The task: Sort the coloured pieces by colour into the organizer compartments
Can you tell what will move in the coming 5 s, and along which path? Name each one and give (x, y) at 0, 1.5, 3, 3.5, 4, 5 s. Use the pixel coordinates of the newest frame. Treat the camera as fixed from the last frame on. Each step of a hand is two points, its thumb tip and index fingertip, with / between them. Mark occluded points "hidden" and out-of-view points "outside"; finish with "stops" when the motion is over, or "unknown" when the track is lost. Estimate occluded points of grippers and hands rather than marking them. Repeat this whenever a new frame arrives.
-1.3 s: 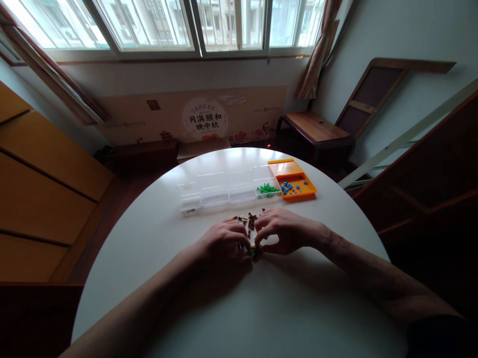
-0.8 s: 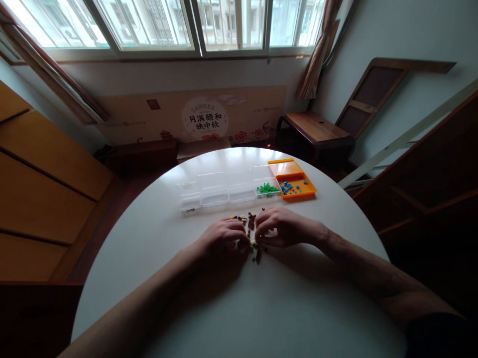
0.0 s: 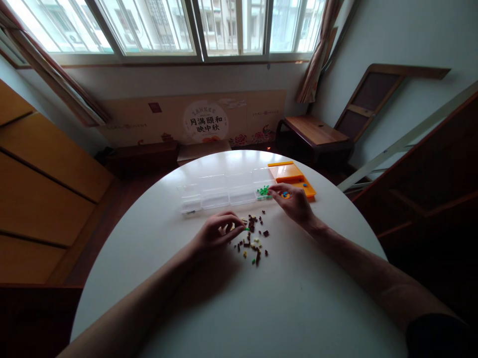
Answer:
small green piece: (253, 262) (253, 262) (253, 262) (246, 244) (253, 214) hidden
left hand: (244, 228)/(245, 231) (243, 225)/(243, 227) (240, 223)/(240, 224) (239, 222)/(240, 223) (238, 221)/(237, 223) (217, 219)/(218, 222)
right hand: (269, 191)/(268, 190) (260, 213)/(259, 216) (252, 240)/(251, 242) (249, 248)/(248, 247) (255, 215)/(257, 218) (256, 215)/(258, 218)

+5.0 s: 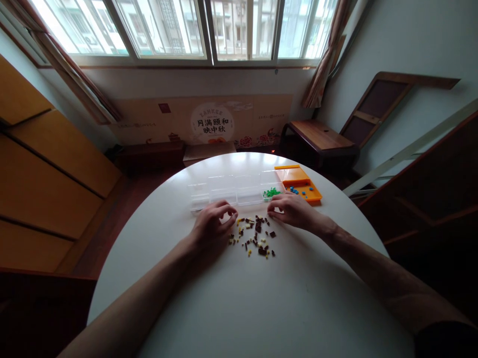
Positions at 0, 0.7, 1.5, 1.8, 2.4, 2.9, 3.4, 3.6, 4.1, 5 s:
small brown piece: (269, 212) (250, 192) (257, 195) (257, 195) hidden hidden hidden hidden hidden hidden
small brown piece: hidden hidden (262, 212) (260, 191) hidden hidden hidden hidden hidden hidden
small brown piece: hidden (239, 221) (253, 215) (252, 214) (249, 208) (258, 193) hidden hidden hidden hidden
small brown piece: hidden hidden hidden hidden hidden (249, 225) (249, 225) (249, 222) (249, 217) (249, 209)
left hand: (235, 214)/(235, 217) (232, 215)/(233, 218) (249, 217)/(251, 216) (250, 214)/(251, 215) (248, 209)/(246, 212) (248, 213)/(246, 215) (249, 226)/(249, 226) (247, 222)/(247, 223) (248, 217)/(246, 219) (249, 209)/(247, 212)
right hand: (270, 212)/(272, 215) (253, 193)/(251, 193) (266, 211)/(265, 214) (263, 192)/(262, 194) (250, 210)/(253, 210) (258, 194)/(260, 195) (257, 206)/(258, 208) (256, 215)/(257, 217) (254, 205)/(256, 206) (250, 211)/(250, 211)

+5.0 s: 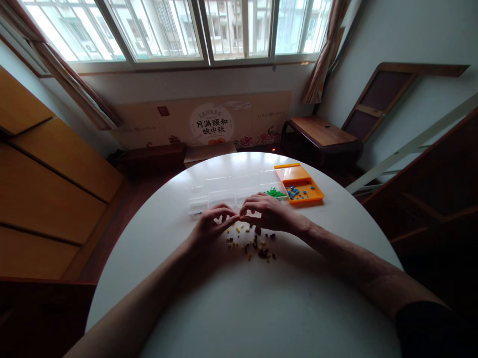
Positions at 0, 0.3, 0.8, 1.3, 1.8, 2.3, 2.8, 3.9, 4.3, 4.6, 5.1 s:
small brown piece: (240, 218) (241, 217) (255, 195) hidden hidden hidden hidden hidden hidden hidden hidden
small brown piece: hidden (229, 248) (229, 248) (231, 241) (236, 214) (241, 215) (255, 192) hidden hidden hidden hidden
left hand: (240, 218)/(238, 220) (238, 218)/(238, 220) (227, 242)/(227, 240) (231, 243)/(232, 243) (238, 216)/(236, 218) (241, 216)/(241, 219) (244, 244)/(245, 237) (236, 223)/(237, 224) (242, 231)/(242, 228) stops
right hand: (241, 219)/(242, 219) (243, 217)/(245, 217) (257, 195)/(257, 198) (254, 199)/(255, 202) (244, 219)/(245, 213) (244, 217)/(243, 217) (257, 192)/(256, 194) (250, 216)/(249, 219) (253, 222)/(253, 225) (252, 220)/(253, 223) (251, 218)/(253, 221)

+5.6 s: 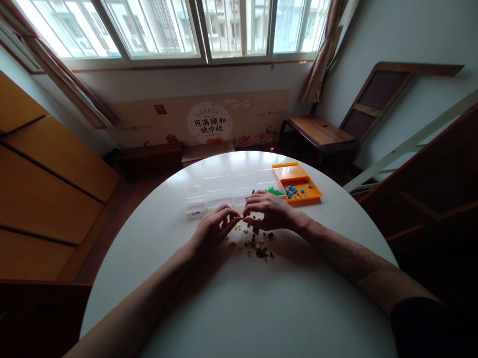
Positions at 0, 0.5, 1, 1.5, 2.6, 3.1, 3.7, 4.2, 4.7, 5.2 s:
small brown piece: (242, 218) (244, 208) (249, 200) hidden hidden hidden hidden hidden hidden hidden
small brown piece: hidden (246, 244) (246, 244) (245, 242) (238, 214) (240, 215) (253, 194) hidden hidden hidden
small brown piece: hidden hidden hidden hidden hidden hidden (250, 221) (250, 219) (250, 195) hidden
left hand: (239, 219)/(238, 221) (238, 217)/(238, 219) (246, 242)/(242, 240) (243, 242)/(244, 243) (237, 215)/(238, 216) (238, 216)/(238, 218) (236, 217)/(237, 219) stops
right hand: (245, 221)/(247, 220) (246, 210)/(248, 212) (252, 202)/(252, 204) (252, 223)/(251, 227) (246, 210)/(245, 208) (241, 216)/(243, 216) (256, 196)/(254, 198) (254, 218)/(254, 222) (252, 195)/(252, 197) (261, 208)/(257, 211)

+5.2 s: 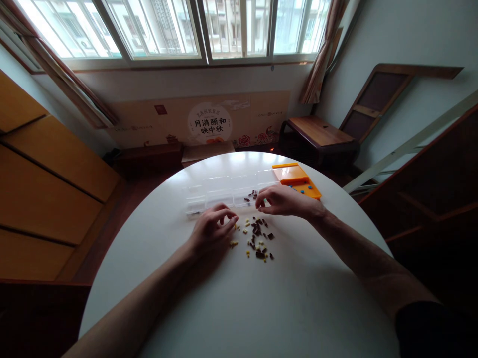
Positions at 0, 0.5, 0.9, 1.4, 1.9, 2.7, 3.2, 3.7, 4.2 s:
small brown piece: (254, 218) (254, 218) (254, 218) (255, 220) (255, 206) hidden hidden hidden hidden
small brown piece: hidden hidden hidden hidden hidden (259, 213) (255, 204) (258, 189) hidden
small brown piece: hidden hidden hidden hidden hidden hidden (237, 227) (238, 224) (237, 214)
left hand: (237, 219)/(237, 221) (237, 218)/(237, 221) (238, 218)/(237, 221) (238, 218)/(237, 221) (237, 219)/(237, 222) (236, 223)/(238, 222) (231, 229)/(236, 226) (237, 224)/(238, 225) (237, 212)/(236, 215)
right hand: (261, 209)/(258, 211) (263, 218)/(260, 221) (262, 222)/(260, 222) (260, 222)/(259, 224) (259, 207)/(256, 209) (261, 211)/(260, 213) (258, 203)/(257, 206) (259, 189)/(259, 191) (239, 217)/(243, 214)

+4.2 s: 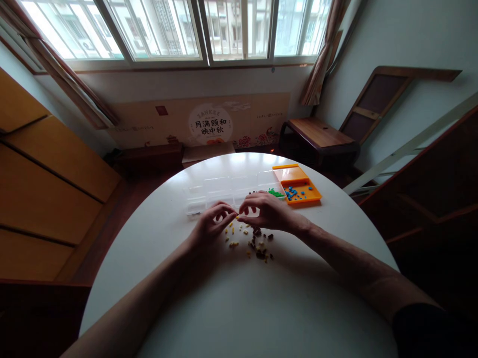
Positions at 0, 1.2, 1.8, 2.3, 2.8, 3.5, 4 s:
small brown piece: (263, 222) (263, 222) (261, 221) (254, 189) hidden hidden hidden
right hand: (239, 219)/(243, 216) (265, 211)/(262, 213) (266, 221)/(265, 223) (255, 191)/(253, 191) (266, 223)/(265, 220) (269, 225)/(268, 228) (267, 222)/(266, 225)

